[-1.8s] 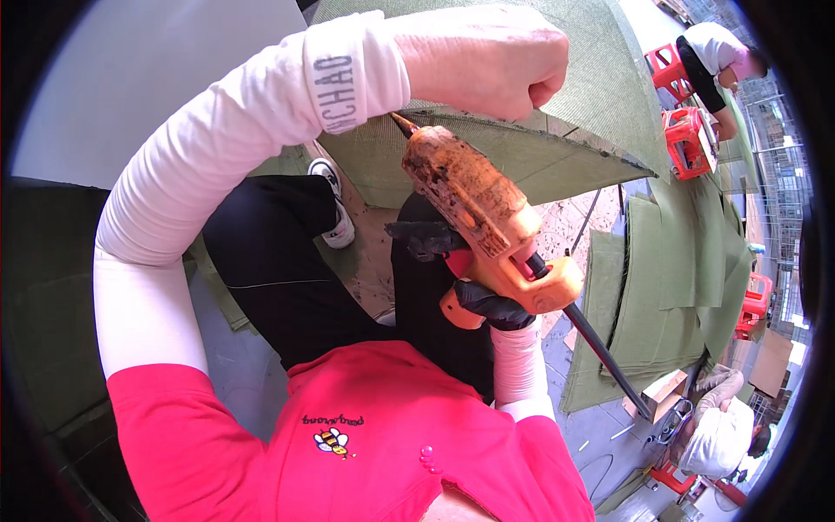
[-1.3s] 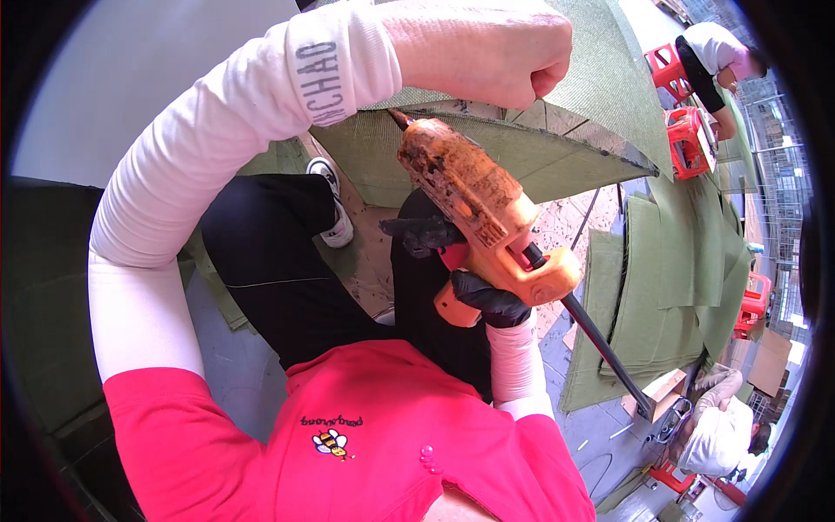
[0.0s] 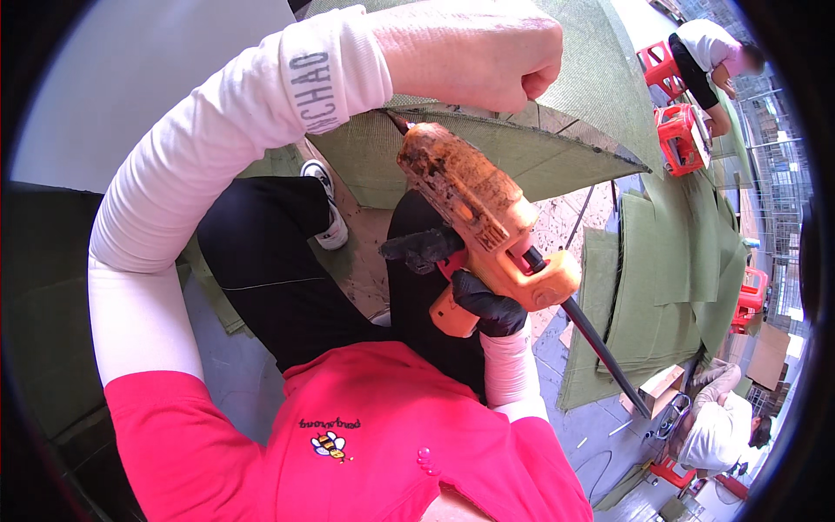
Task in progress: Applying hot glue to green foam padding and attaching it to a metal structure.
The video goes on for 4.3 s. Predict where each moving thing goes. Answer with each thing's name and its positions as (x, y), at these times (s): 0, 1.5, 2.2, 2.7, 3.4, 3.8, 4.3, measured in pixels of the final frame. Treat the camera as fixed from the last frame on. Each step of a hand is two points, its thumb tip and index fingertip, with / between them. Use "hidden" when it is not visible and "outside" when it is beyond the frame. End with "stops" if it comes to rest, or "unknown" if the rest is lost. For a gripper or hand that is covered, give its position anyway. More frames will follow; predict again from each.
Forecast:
orange hot glue gun: (485, 224) (500, 214) (512, 214) (518, 212) (531, 219) (493, 206) (490, 206)
green padding sheet: (574, 59) (587, 60) stops
right hand: (466, 285)/(468, 223) (475, 281)/(470, 233) (478, 295)/(490, 235) (473, 283)/(482, 239) (489, 290)/(493, 242) (461, 288)/(462, 234) (465, 288)/(463, 238)

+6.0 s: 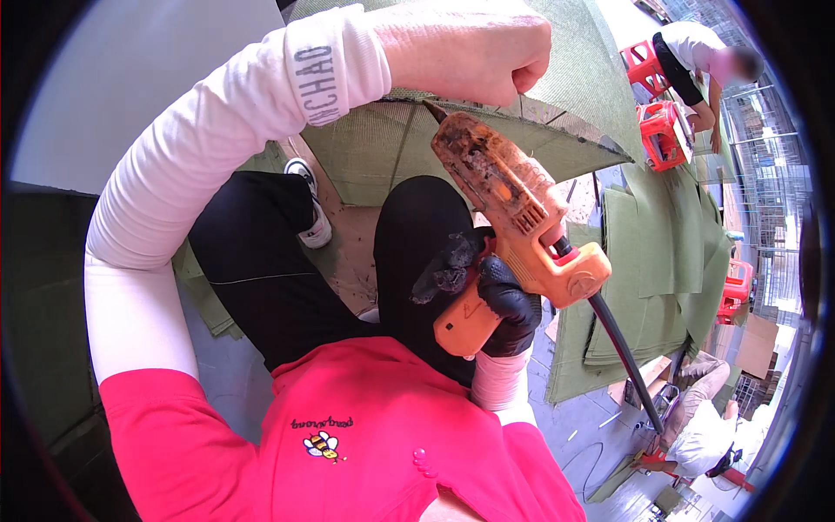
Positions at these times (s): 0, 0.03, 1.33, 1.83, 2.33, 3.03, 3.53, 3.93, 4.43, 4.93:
orange hot glue gun: (519, 215) (519, 215) (527, 214) (530, 221) (533, 221) (542, 222) (520, 220) (524, 226) (524, 228) (539, 230)
right hand: (481, 295)/(474, 256) (481, 294)/(473, 256) (488, 296)/(484, 258) (485, 286)/(475, 256) (480, 283)/(473, 253) (501, 296)/(498, 252) (472, 300)/(468, 265) (483, 303)/(474, 264) (490, 308)/(476, 262) (497, 301)/(476, 260)

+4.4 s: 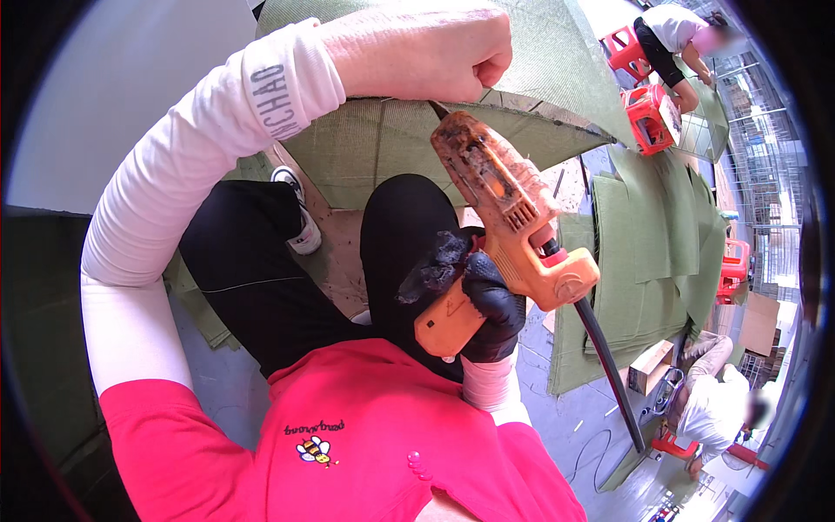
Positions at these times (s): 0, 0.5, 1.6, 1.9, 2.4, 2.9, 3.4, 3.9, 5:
orange hot glue gun: (509, 217) (525, 218) (505, 222) (541, 216) (548, 225) (547, 227) (544, 228) (545, 228) (567, 232)
right hand: (479, 302)/(462, 255) (486, 294)/(463, 253) (468, 297)/(444, 263) (491, 282)/(471, 245) (506, 292)/(475, 243) (506, 298)/(473, 247) (508, 303)/(479, 248) (508, 304)/(484, 247) (535, 274)/(514, 253)

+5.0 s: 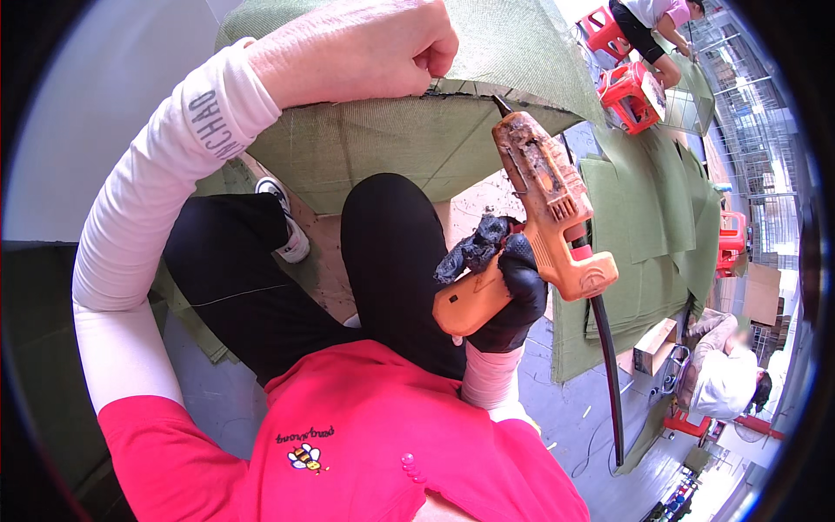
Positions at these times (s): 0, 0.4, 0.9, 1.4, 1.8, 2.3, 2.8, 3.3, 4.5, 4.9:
orange hot glue gun: (548, 217) (524, 214) (549, 211) (563, 215) (557, 218) (560, 239) (606, 232) (625, 201) (620, 199) (617, 199)
green padding sheet: (467, 23) (467, 23) (466, 21) (466, 20) (463, 23) (453, 26) (422, 29) (411, 42) (415, 84) (423, 88)
left hand: (417, 72)/(418, 70) (416, 74)/(416, 73) (419, 74)/(418, 72) (416, 72)/(417, 73) (417, 75)/(418, 75) (412, 82)/(422, 77) (408, 127)/(420, 110) (387, 123)/(388, 110) (256, 2)/outside (261, 11)/(259, 3)
right hand: (517, 263)/(494, 243) (496, 289)/(462, 244) (511, 264)/(487, 228) (526, 261)/(508, 233) (525, 276)/(501, 231) (532, 282)/(507, 262) (595, 242)/(586, 204) (625, 211)/(608, 163) (607, 208)/(612, 183) (614, 207)/(614, 178)

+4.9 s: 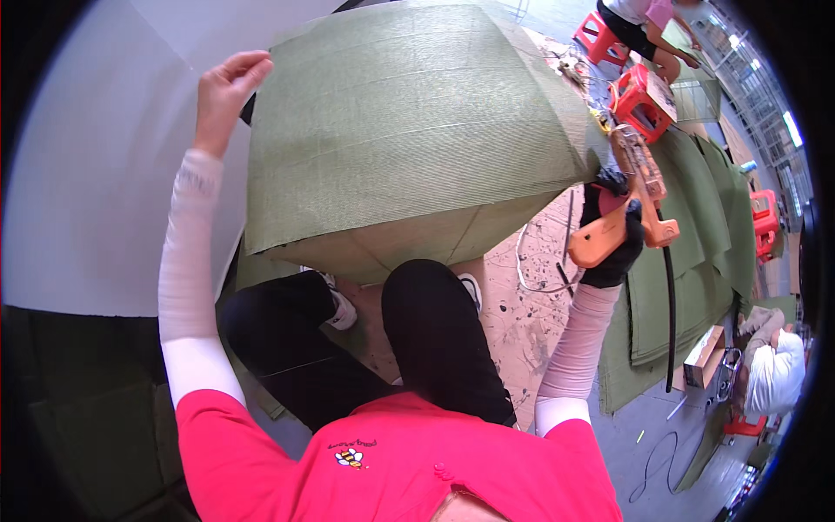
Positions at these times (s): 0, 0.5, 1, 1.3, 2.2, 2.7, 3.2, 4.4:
orange hot glue gun: (634, 198) (630, 199) (639, 198) (635, 193) (630, 191) (623, 186) (625, 187) (649, 250)
green padding sheet: (407, 117) (394, 113) (404, 113) (399, 114) (411, 118) (415, 109) (429, 111) (418, 84)
left hand: (266, 70)/(263, 63) (286, 43)/(270, 56) (289, 34)/(282, 38) (275, 31)/(271, 32) (266, 18)/(262, 18) (444, 227)/(459, 168) (492, 204)/(511, 148) (590, 153)/(565, 130)
right hand: (632, 207)/(627, 177) (631, 208)/(621, 180) (635, 208)/(630, 181) (637, 207)/(628, 179) (633, 204)/(628, 181) (626, 204)/(619, 174) (626, 208)/(611, 168) (642, 257)/(640, 222)

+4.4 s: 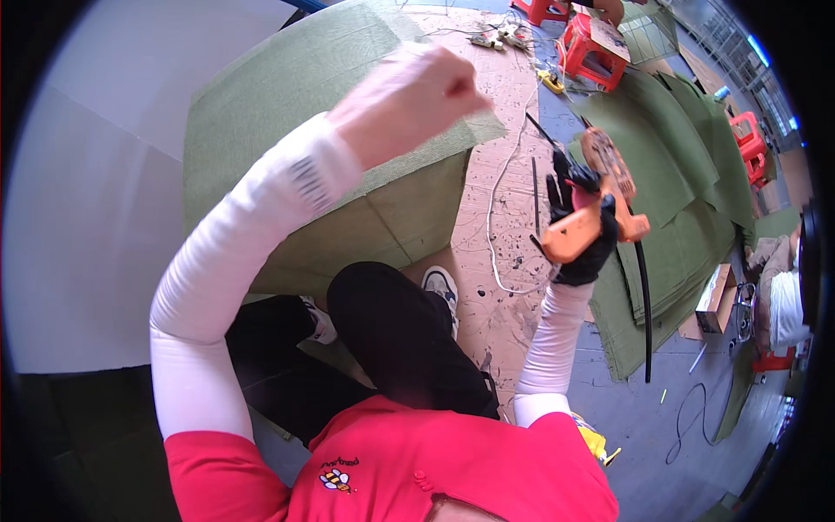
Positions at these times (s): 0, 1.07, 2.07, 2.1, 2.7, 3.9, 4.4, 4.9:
orange hot glue gun: (604, 200) (597, 240) (601, 244) (602, 244) (602, 246) (605, 244) stops
left hand: (472, 115)/(446, 100) (355, 225)/(289, 161) (368, 195)/(285, 120) (349, 201)/(267, 133) (406, 197)/(350, 123) (348, 232)/(271, 166) (411, 195)/(334, 112) (341, 194)/(261, 132)
right hand: (595, 208)/(589, 171) (597, 250)/(580, 215) (604, 258)/(589, 218) (604, 257)/(590, 218) (606, 260)/(591, 224) (596, 258)/(586, 219) (603, 256)/(602, 220) (602, 262)/(598, 222)

